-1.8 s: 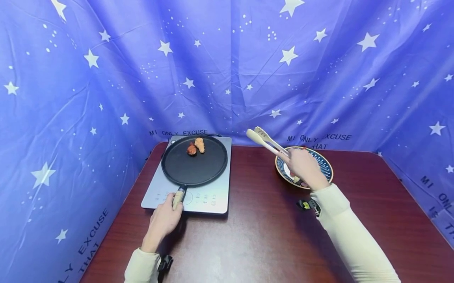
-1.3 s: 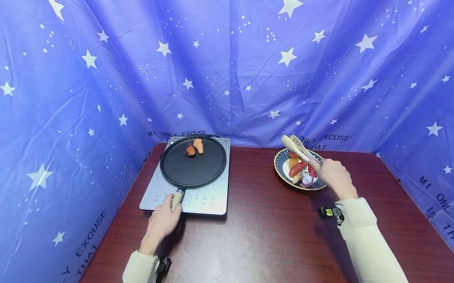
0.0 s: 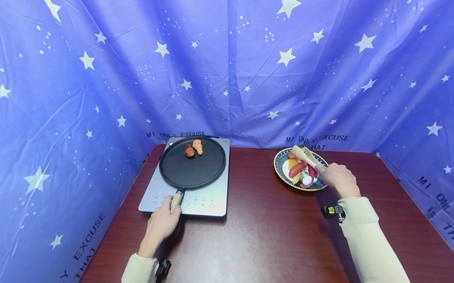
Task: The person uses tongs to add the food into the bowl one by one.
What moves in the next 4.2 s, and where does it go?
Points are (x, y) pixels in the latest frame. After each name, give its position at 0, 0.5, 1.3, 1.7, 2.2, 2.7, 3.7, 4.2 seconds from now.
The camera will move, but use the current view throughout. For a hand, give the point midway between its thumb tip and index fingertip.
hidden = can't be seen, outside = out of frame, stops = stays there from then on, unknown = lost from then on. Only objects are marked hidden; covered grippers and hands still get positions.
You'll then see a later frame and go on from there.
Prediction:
cream and pink tongs: (315, 163) (315, 164) (307, 164) (307, 164) (311, 165) (315, 166) (313, 172) (318, 169)
brown chicken wing: (292, 156) (292, 156) (292, 150) (290, 149) (292, 145) (294, 145) (284, 154) (288, 149)
right hand: (330, 172) (332, 172) (323, 172) (324, 173) (326, 173) (329, 177) (328, 185) (334, 181)

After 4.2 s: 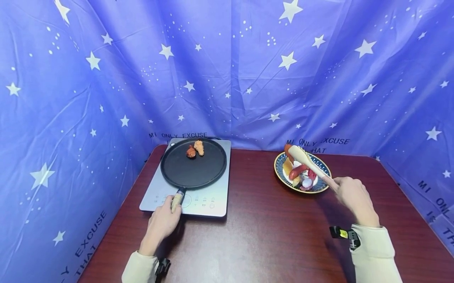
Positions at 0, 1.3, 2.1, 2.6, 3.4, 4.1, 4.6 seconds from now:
cream and pink tongs: (318, 171) (284, 160) (253, 159) (244, 162) (236, 166) (231, 168) (228, 168)
brown chicken wing: (289, 151) (252, 143) (221, 145) (210, 148) (203, 153) (200, 159) (199, 161)
right hand: (334, 184) (302, 173) (272, 173) (262, 174) (253, 176) (247, 178) (245, 179)

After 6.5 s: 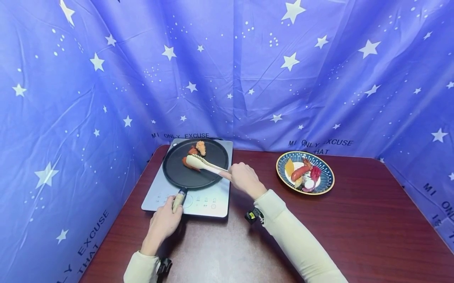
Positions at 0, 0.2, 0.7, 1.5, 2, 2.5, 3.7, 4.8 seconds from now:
cream and pink tongs: (214, 169) (213, 168) (212, 167) (209, 163) (208, 161) (204, 159) (245, 156) (298, 171)
brown chicken wing: (187, 163) (186, 162) (185, 161) (183, 157) (181, 154) (180, 154) (184, 155) (184, 155)
right hand: (231, 178) (230, 177) (228, 175) (225, 170) (223, 168) (220, 167) (263, 168) (314, 185)

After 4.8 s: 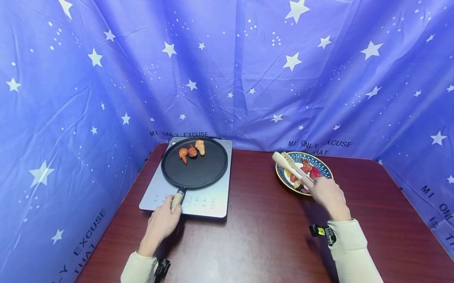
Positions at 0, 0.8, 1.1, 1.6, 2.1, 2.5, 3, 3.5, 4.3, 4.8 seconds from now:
cream and pink tongs: (298, 172) (312, 175) (312, 176) (317, 183) (330, 195) (338, 196) (341, 195) (342, 196) (330, 187) (330, 188)
purple and white onion wedge: (306, 188) (306, 188) (306, 188) (306, 188) (306, 188) (306, 188) (306, 188) (306, 188) (314, 176) (308, 171)
right hand: (314, 186) (329, 186) (329, 187) (334, 196) (349, 210) (359, 211) (364, 209) (365, 211) (349, 205) (352, 206)

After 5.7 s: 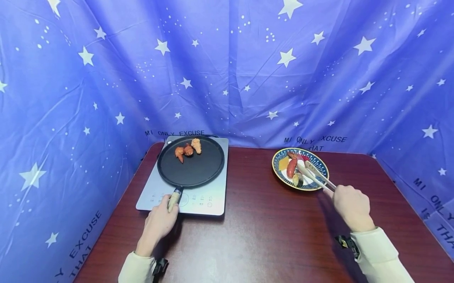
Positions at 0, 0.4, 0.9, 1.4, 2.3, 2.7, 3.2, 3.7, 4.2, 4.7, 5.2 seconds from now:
cream and pink tongs: (321, 180) (323, 182) (323, 181) (323, 180) (311, 175) (297, 169) (263, 169) (247, 168) (239, 171) (229, 174) (221, 177)
purple and white onion wedge: (302, 165) (301, 165) (298, 157) (297, 156) (282, 146) (266, 143) (229, 147) (213, 150) (205, 153) (196, 160) (188, 164)
right hand: (341, 197) (342, 198) (343, 198) (342, 198) (333, 192) (319, 187) (285, 184) (270, 183) (260, 183) (251, 186) (243, 189)

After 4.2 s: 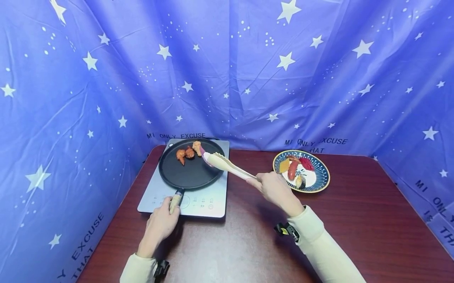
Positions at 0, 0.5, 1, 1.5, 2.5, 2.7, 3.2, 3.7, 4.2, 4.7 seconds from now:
cream and pink tongs: (239, 173) (230, 176) (222, 178) (216, 180) (211, 179) (210, 178) (206, 174) (205, 172) (204, 171) (202, 169)
purple and white onion wedge: (205, 155) (197, 161) (189, 166) (185, 169) (181, 168) (180, 167) (178, 164) (177, 163) stops
right hand: (260, 185) (251, 188) (244, 190) (238, 190) (231, 189) (229, 187) (226, 184) (224, 181) (221, 179) (219, 178)

